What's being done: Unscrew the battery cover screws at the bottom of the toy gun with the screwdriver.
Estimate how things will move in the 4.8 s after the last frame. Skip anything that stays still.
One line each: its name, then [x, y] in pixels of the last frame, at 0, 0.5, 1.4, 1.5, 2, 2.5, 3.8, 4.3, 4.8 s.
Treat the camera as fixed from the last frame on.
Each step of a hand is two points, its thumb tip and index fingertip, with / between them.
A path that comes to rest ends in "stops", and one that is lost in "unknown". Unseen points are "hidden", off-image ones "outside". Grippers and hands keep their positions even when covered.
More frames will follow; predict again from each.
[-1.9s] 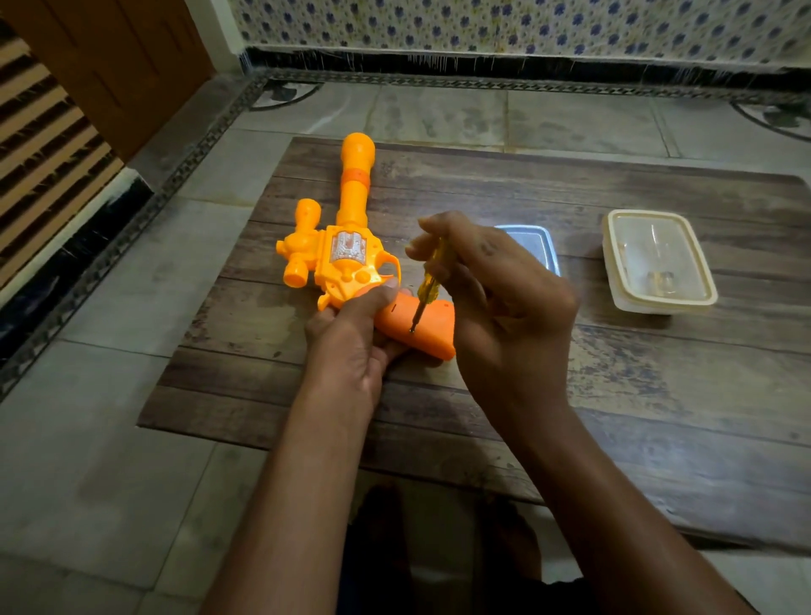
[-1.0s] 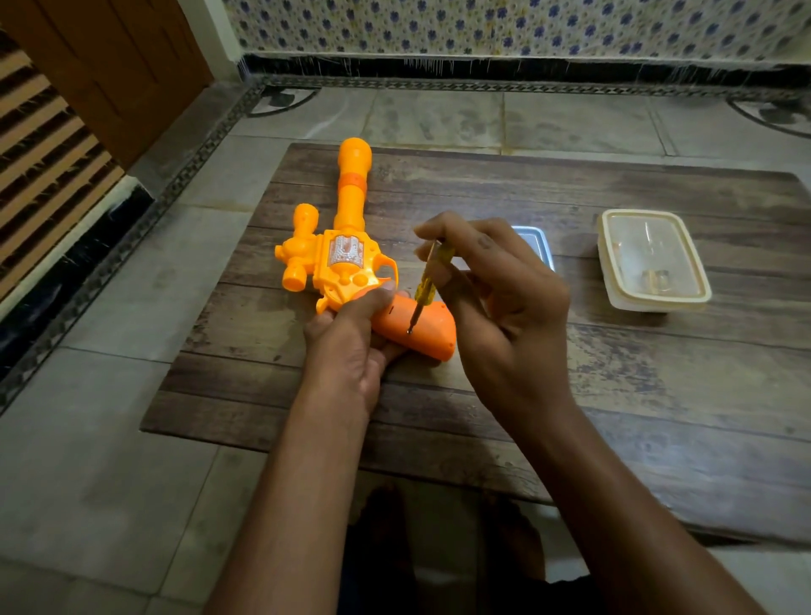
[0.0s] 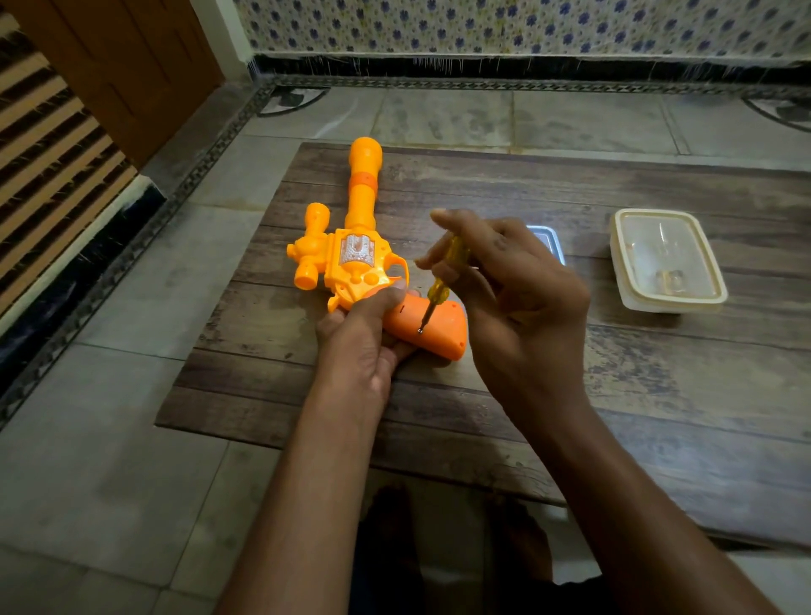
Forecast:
right hand: [452, 268]/[443, 219] [458, 266]/[443, 235] [438, 264]/[439, 232] [451, 265]/[440, 226] [440, 264]/[435, 229] [430, 260]/[429, 231] [450, 259]/[446, 204] [437, 256]/[438, 218] [455, 265]/[444, 208]

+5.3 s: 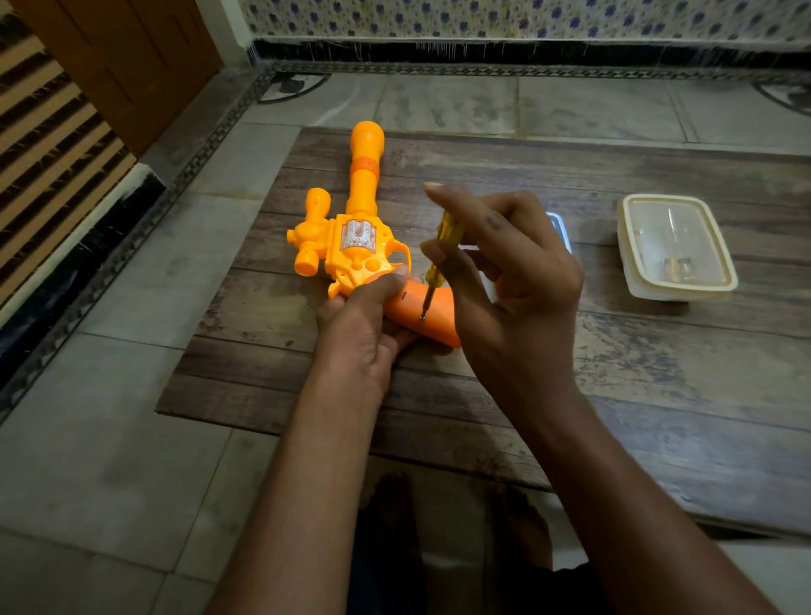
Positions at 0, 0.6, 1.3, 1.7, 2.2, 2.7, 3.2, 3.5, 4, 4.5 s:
orange toy gun: [359, 238] [358, 239] [330, 241] [326, 240] [344, 209] [431, 197] [440, 206] [440, 208] [432, 207] [423, 200]
yellow screwdriver: [438, 265] [462, 240] [436, 245] [429, 245] [440, 263] stops
orange battery cover: [431, 311] [432, 310] [393, 315] [392, 313] [401, 299] hidden hidden hidden hidden hidden
small metal screw: [422, 318] [421, 317] [379, 323] [376, 322] [393, 299] hidden hidden hidden hidden hidden
left hand: [411, 276]/[396, 259] [407, 274]/[382, 263] [370, 275]/[350, 261] [367, 274]/[345, 261] [379, 245]/[375, 268] [433, 249]/[404, 225] [450, 258]/[412, 230] [450, 258]/[415, 240] [445, 255]/[413, 239] [428, 242]/[398, 234]
right hand: [440, 243]/[448, 187] [481, 236]/[482, 192] [459, 273]/[434, 264] [437, 287]/[422, 281] [419, 268]/[411, 291] [427, 303]/[404, 287] [427, 304]/[407, 285] [432, 308]/[415, 289] [427, 304]/[403, 281] [411, 327]/[393, 292]

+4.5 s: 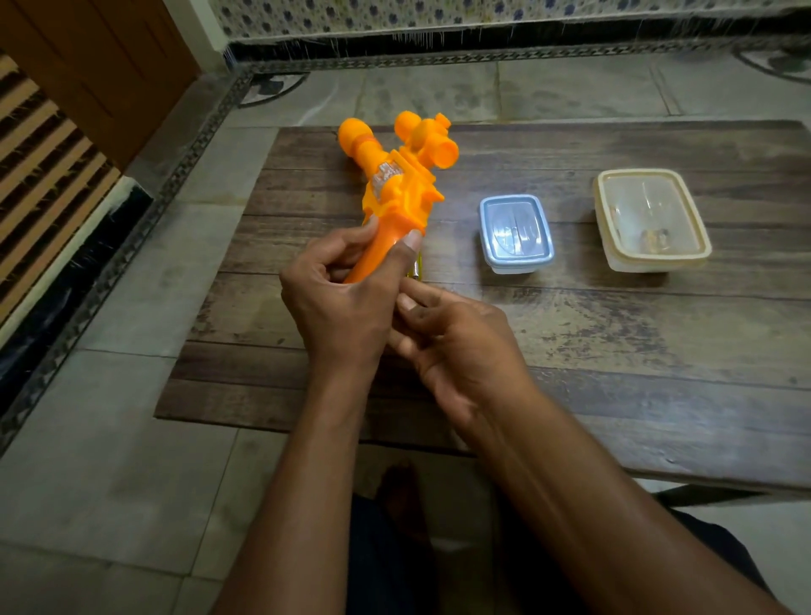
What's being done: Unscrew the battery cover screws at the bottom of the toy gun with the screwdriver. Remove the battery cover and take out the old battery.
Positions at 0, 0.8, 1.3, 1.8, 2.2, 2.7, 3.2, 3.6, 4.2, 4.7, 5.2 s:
orange toy gun: [397, 190] [406, 199] [404, 195] [337, 208] [324, 235] [322, 240] [326, 243] [330, 236] stops
orange battery cover: hidden hidden hidden [401, 315] [413, 316] [406, 317] [412, 314] [402, 301] [387, 306] [419, 300] [520, 314]
left hand: [404, 231]/[376, 226] [422, 242]/[387, 228] [414, 239]/[383, 228] [354, 231]/[328, 242] [360, 255]/[360, 267] [362, 263]/[354, 261] [369, 259]/[368, 262] [369, 261]/[367, 266] [382, 268]/[368, 289] [380, 264]/[370, 278] [378, 258]/[365, 263]
right hand: [395, 315]/[376, 282] [404, 326]/[386, 295] [397, 322]/[389, 295] [465, 322]/[466, 321] [487, 362]/[500, 350] [482, 341]/[501, 340] [431, 322]/[448, 296] [408, 323]/[397, 287] [420, 334]/[418, 326] [421, 341]/[421, 335] [531, 306]/[531, 306]

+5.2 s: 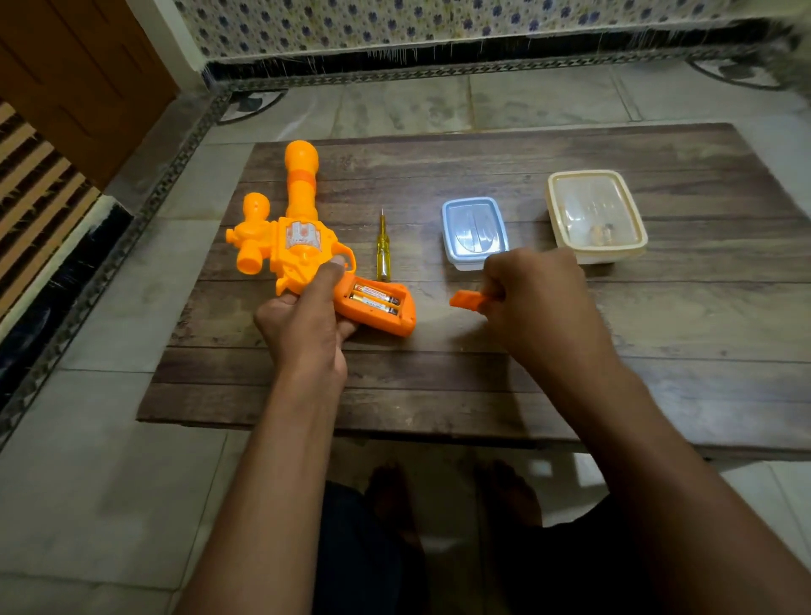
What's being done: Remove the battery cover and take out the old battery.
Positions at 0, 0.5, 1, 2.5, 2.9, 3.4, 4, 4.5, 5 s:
orange toy gun: [302, 241] [303, 239] [301, 240] [284, 248] stops
yellow screwdriver: [383, 249] [383, 249] [383, 249] [387, 258] [381, 246] [382, 231] [370, 240] [364, 243] [359, 237]
orange battery cover: [470, 301] [495, 325] [487, 339] [495, 325] stops
AA battery: [376, 294] [376, 293] [375, 293] [356, 305] stops
AA battery: [373, 304] [373, 303] [371, 303] [351, 315] stops
left hand: [347, 259]/[334, 264] [347, 258]/[333, 261] [345, 259]/[331, 261] [325, 271]/[317, 269] [324, 269]/[319, 266] [323, 270]/[312, 267] [321, 266]/[310, 265] [320, 266]/[307, 270] [324, 270]/[314, 268]
right hand: [488, 298]/[489, 297] [506, 353]/[507, 324] [484, 338]/[476, 300] [410, 250]/[397, 230] [383, 235]/[379, 207] [386, 221]/[399, 174] [362, 230]/[381, 195] [353, 226]/[377, 205] [342, 221]/[362, 196]

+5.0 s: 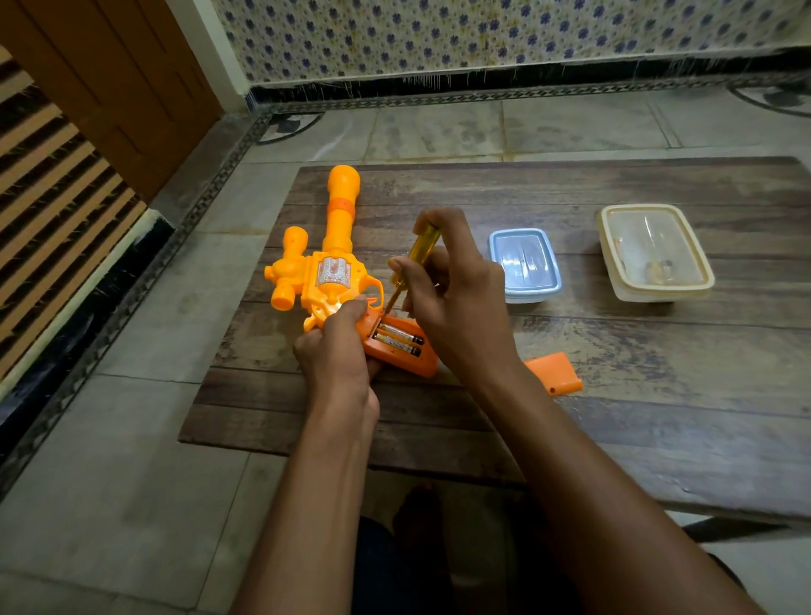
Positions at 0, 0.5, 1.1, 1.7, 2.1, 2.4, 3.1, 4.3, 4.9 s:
yellow screwdriver: [411, 269] [382, 250] [367, 249] [361, 245] [392, 230] [400, 274] [398, 229] [425, 286] [419, 289]
AA battery: [400, 334] [402, 332] [406, 330] [406, 322] [405, 325] hidden hidden [414, 271] [414, 271]
right hand: [396, 253]/[418, 229] [366, 245]/[370, 202] [343, 246]/[340, 203] [339, 237]/[321, 199] [376, 212]/[356, 166] [380, 312]/[367, 245] [414, 250]/[400, 225] [401, 273]/[429, 264] [394, 299]/[421, 273]

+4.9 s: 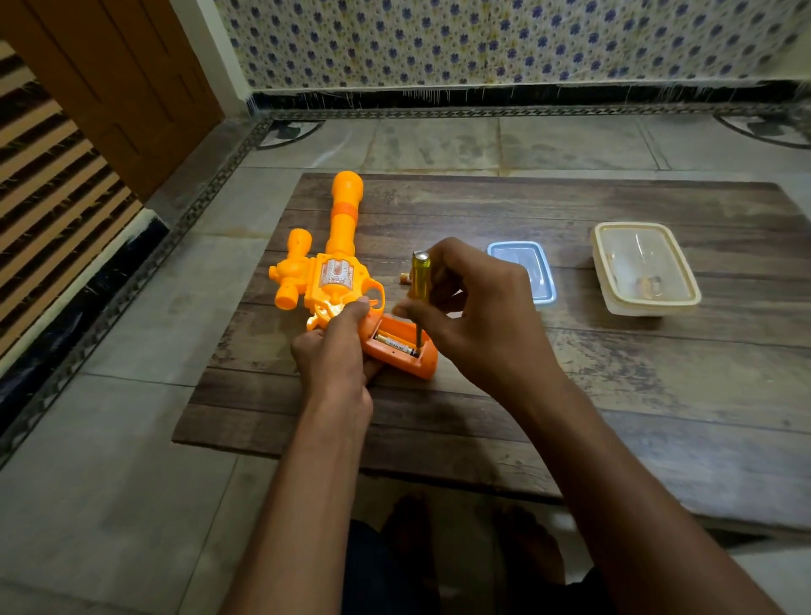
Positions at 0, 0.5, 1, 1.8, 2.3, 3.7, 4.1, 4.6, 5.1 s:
orange toy gun: [336, 278] [336, 277] [336, 276] [336, 277] [336, 277] [331, 274] [330, 272] [327, 258] [306, 266]
yellow screwdriver: [419, 295] [429, 293] [455, 302] [460, 289] [468, 297] [427, 300] [404, 291] [416, 260] [384, 256]
AA battery: [397, 344] [396, 343] [394, 344] [400, 343] [399, 343] [402, 306] [398, 298] [400, 284] [400, 284]
left hand: [372, 298]/[355, 300] [370, 295]/[350, 300] [370, 301]/[351, 298] [370, 300]/[351, 300] [369, 299]/[347, 301] [366, 299]/[354, 297] [365, 296]/[357, 300] [364, 286]/[365, 310] [342, 284]/[346, 304]
right hand: [395, 305]/[423, 280] [394, 298]/[433, 280] [427, 279]/[464, 283] [438, 265]/[469, 266] [448, 270]/[475, 281] [422, 311]/[425, 309] [424, 293]/[414, 290] [417, 276]/[412, 254] [403, 256]/[377, 253]

